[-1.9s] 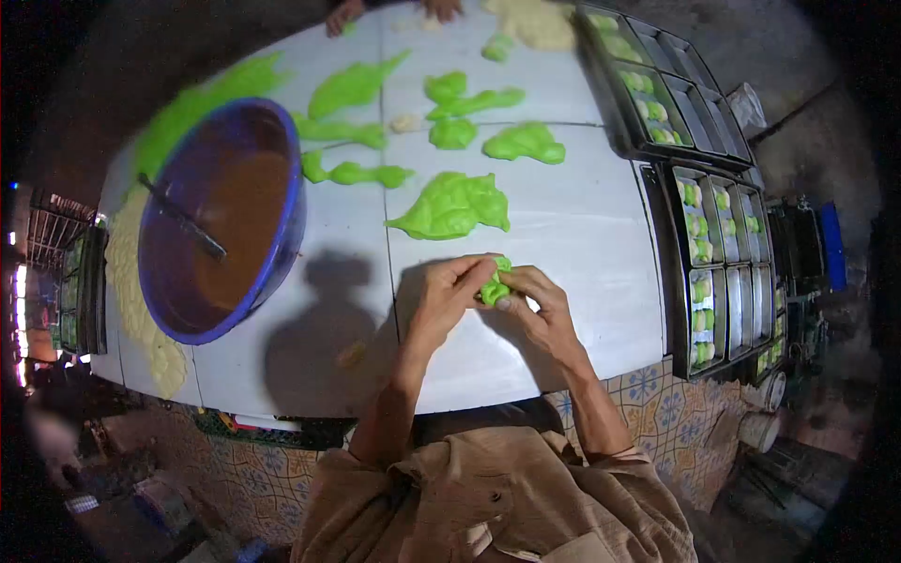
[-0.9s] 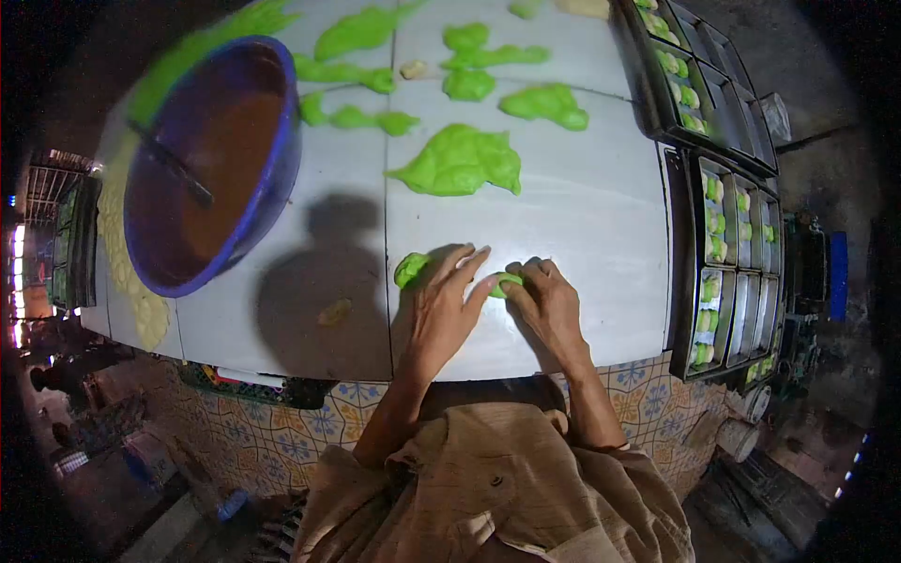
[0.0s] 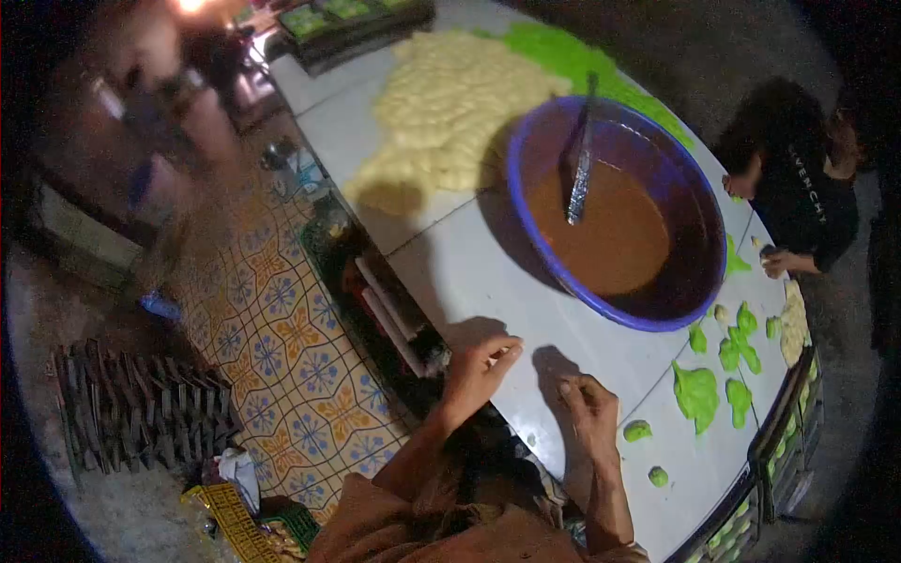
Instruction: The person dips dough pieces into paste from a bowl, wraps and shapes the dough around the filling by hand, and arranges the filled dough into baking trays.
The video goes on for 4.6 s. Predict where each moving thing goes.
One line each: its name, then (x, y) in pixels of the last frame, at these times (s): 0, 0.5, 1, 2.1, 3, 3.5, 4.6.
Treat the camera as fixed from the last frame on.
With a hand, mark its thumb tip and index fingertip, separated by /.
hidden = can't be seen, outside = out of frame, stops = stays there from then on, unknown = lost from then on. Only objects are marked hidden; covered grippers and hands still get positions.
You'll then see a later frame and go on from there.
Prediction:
cream dough strip: hidden (404, 203) (414, 230) (579, 337) (591, 338) (565, 318) (609, 319)
cream dough ball: hidden hidden hidden hidden hidden (655, 356) (700, 392)
left hand: (517, 351)/(516, 340) (368, 186)/(341, 169) (379, 217)/(378, 209) (571, 321)/(566, 285) (627, 365)/(640, 320) (639, 355)/(657, 325) (680, 378)/(671, 367)
right hand: (567, 385)/(565, 382) (413, 185)/(427, 201) (422, 210)/(432, 204) (647, 363)/(660, 360) (656, 362)/(660, 345) (646, 358)/(652, 347) (705, 394)/(697, 386)

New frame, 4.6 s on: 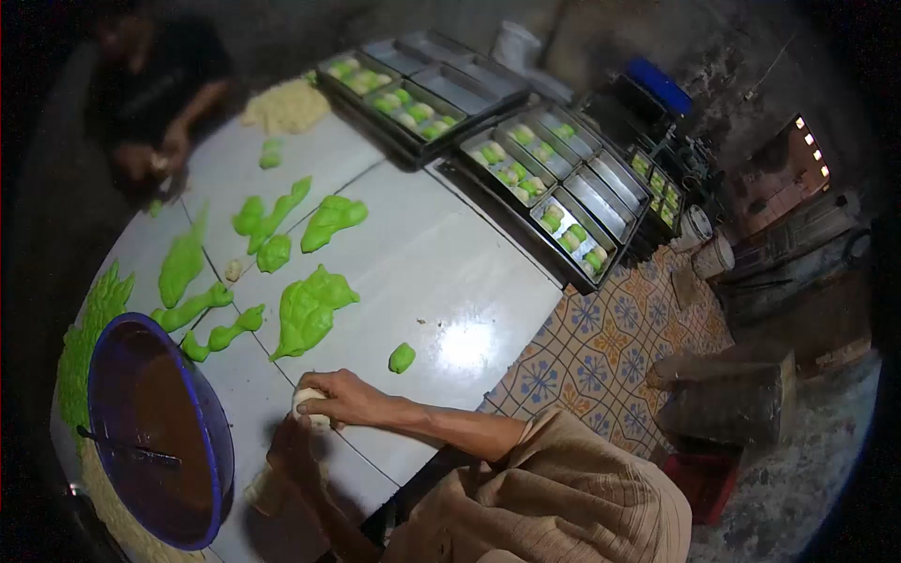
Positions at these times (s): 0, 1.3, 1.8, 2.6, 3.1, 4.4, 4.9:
cream dough strip: (268, 487) (293, 491) (293, 491) (293, 491) (293, 491) (292, 504) (281, 499)
cream dough ball: (310, 408) (235, 481) (276, 448) (353, 400) (379, 395) (400, 360) (400, 360)
left hand: (302, 418)/(297, 416) (292, 524)/(284, 513) (256, 492)/(264, 462) (326, 401)/(330, 387) (356, 402)/(359, 383) (308, 494)/(251, 489) (298, 487)/(251, 480)
right hand: (307, 412)/(304, 407) (226, 510)/(227, 504) (233, 466)/(237, 458) (341, 428)/(328, 403) (357, 400)/(355, 388) (305, 488)/(281, 479) (298, 487)/(288, 478)

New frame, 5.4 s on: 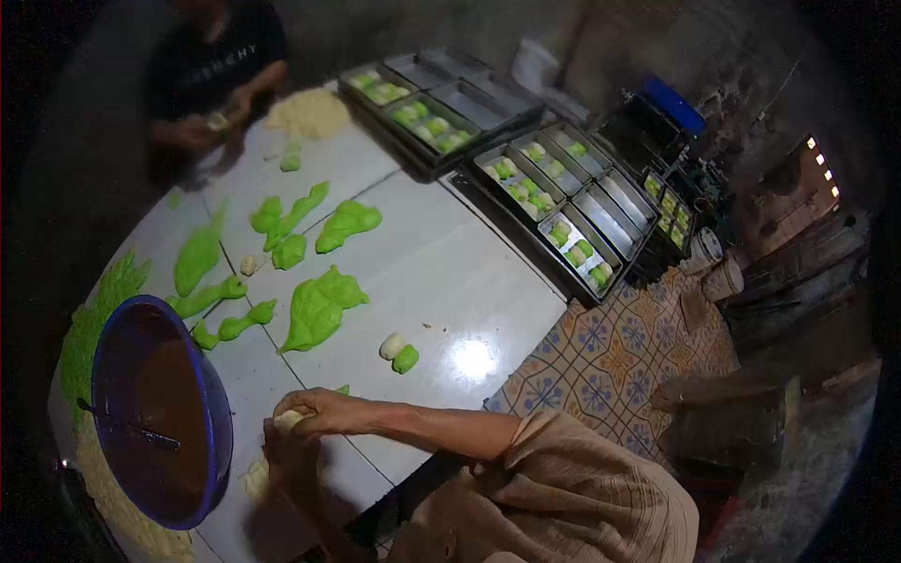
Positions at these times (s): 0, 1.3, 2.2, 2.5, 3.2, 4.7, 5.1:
green dough ball: (405, 359) (405, 359) (405, 359) (405, 359) (405, 359) (471, 280) (574, 172)
cream dough strip: (258, 476) (274, 488) (274, 488) (274, 488) (274, 488) (274, 488) hidden
cream dough ball: (391, 346) (391, 346) (391, 346) hidden hidden (464, 263) (578, 160)
cream dough ball: (290, 419) (229, 472) (309, 425) (330, 408) (370, 405) (486, 285) hidden
left hand: (301, 436)/(281, 428) (287, 524)/(275, 513) (301, 435)/(303, 420) (327, 412)/(320, 399) (364, 408)/(361, 389) (376, 359)/(358, 331) (400, 339)/(383, 315)
right hand: (293, 432)/(282, 422) (237, 478)/(230, 468) (325, 452)/(298, 409) (336, 424)/(335, 412) (363, 409)/(364, 398) (466, 257)/(466, 258) (569, 157)/(576, 160)

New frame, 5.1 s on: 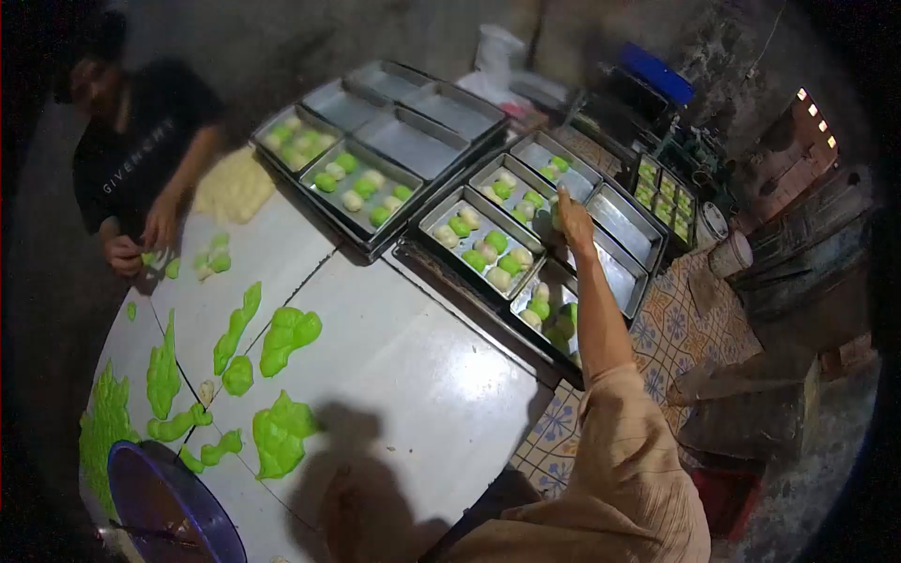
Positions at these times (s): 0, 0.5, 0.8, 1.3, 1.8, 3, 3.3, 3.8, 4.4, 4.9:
left hand: (360, 494)/(340, 467) (373, 464)/(355, 437) (361, 454)/(358, 438) (362, 452)/(354, 431) (361, 466)/(351, 439) outside outside outside outside outside
right hand: (548, 201)/(558, 198) (552, 199)/(559, 192) (549, 226)/(551, 217) (516, 174)/(519, 170) (506, 178)/(504, 170) outside outside outside outside outside

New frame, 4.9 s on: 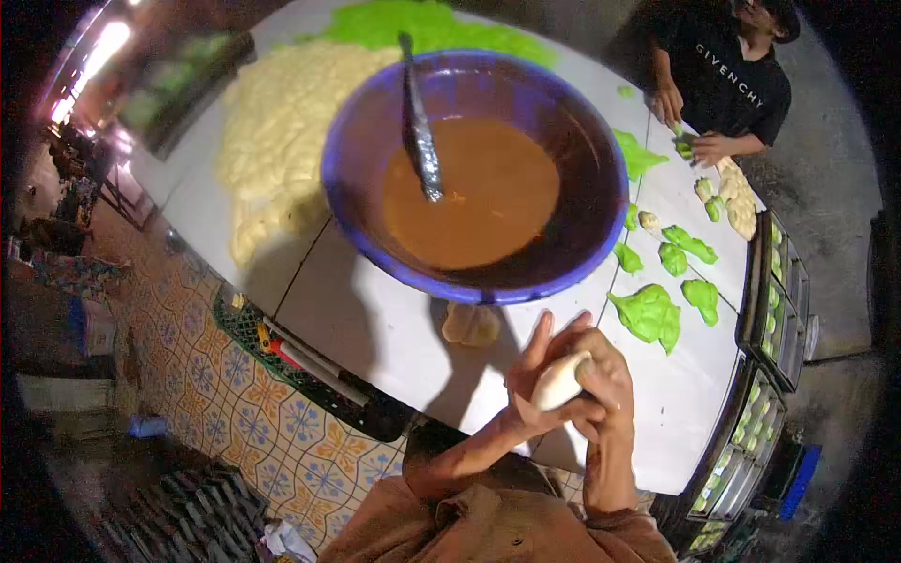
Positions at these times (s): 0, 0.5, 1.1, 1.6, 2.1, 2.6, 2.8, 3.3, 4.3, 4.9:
cream dough ball: (560, 381) (480, 262) (582, 316) (613, 354) (634, 374) (628, 384) (632, 400) stops
cream dough ball: hidden hidden hidden hidden hidden hidden hidden hidden (614, 312) (644, 341)
left hand: (596, 414)/(552, 323) (463, 360)/(465, 345) (566, 323)/(581, 317) (626, 365)/(620, 349) (647, 378)/(647, 365) (648, 383)/(648, 378) (646, 395)/(636, 368) (466, 341)/(478, 287) (530, 332)/(530, 313) (625, 341)/(620, 310)
right hand: (580, 361)/(574, 356) (482, 268)/(480, 257) (618, 288)/(600, 291) (619, 378)/(635, 366) (660, 387)/(669, 374) (660, 389)/(668, 380) (645, 413)/(650, 402) (498, 345)/(508, 308) (612, 322)/(611, 300) (639, 346)/(650, 326)

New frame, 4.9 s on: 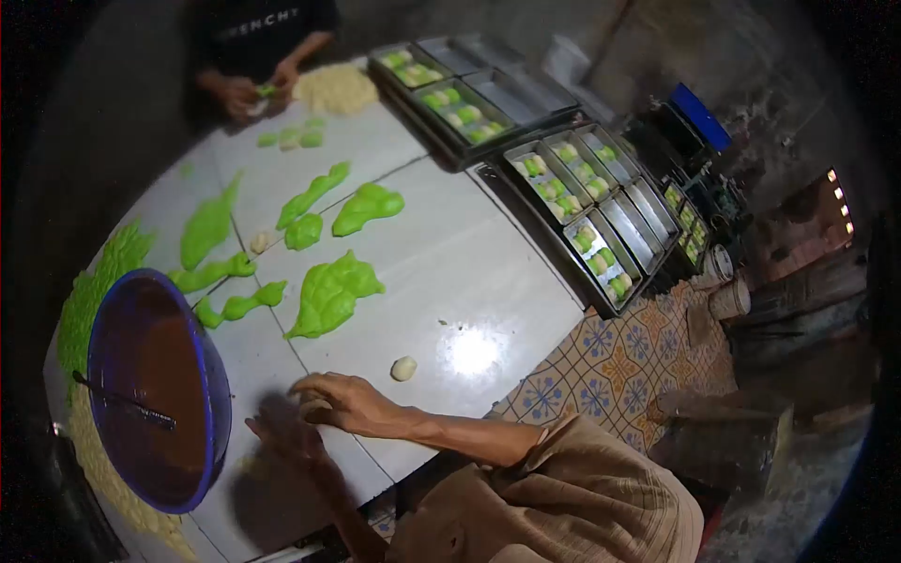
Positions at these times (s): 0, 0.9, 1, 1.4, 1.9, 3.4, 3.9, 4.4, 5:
cream dough ball: (403, 369) (403, 369) (403, 369) (403, 369) hidden (393, 359) (386, 361) stops
cream dough ball: (311, 404) (207, 453) (212, 462) (203, 490) (314, 427) (402, 383) (415, 395) (403, 400) (403, 400)
green dough piece: (270, 294) (270, 294) (270, 294) (270, 294) (270, 294) (270, 294) (270, 294) (262, 312) (274, 322)
left hand: (294, 432)/(268, 419) (295, 498)/(282, 482) (296, 502)/(284, 488) (244, 499)/(251, 468) (315, 432)/(308, 411) (414, 389)/(394, 378) (425, 405)/(401, 383) (253, 323)/(243, 307) (256, 334)/(253, 327)
right hand: (312, 412)/(300, 390) (222, 456)/(217, 446) (228, 465)/(223, 455) (177, 471)/(184, 467) (332, 443)/(309, 416) (395, 355)/(387, 351) (370, 343)/(368, 334) (266, 315)/(261, 306) (261, 324)/(260, 318)

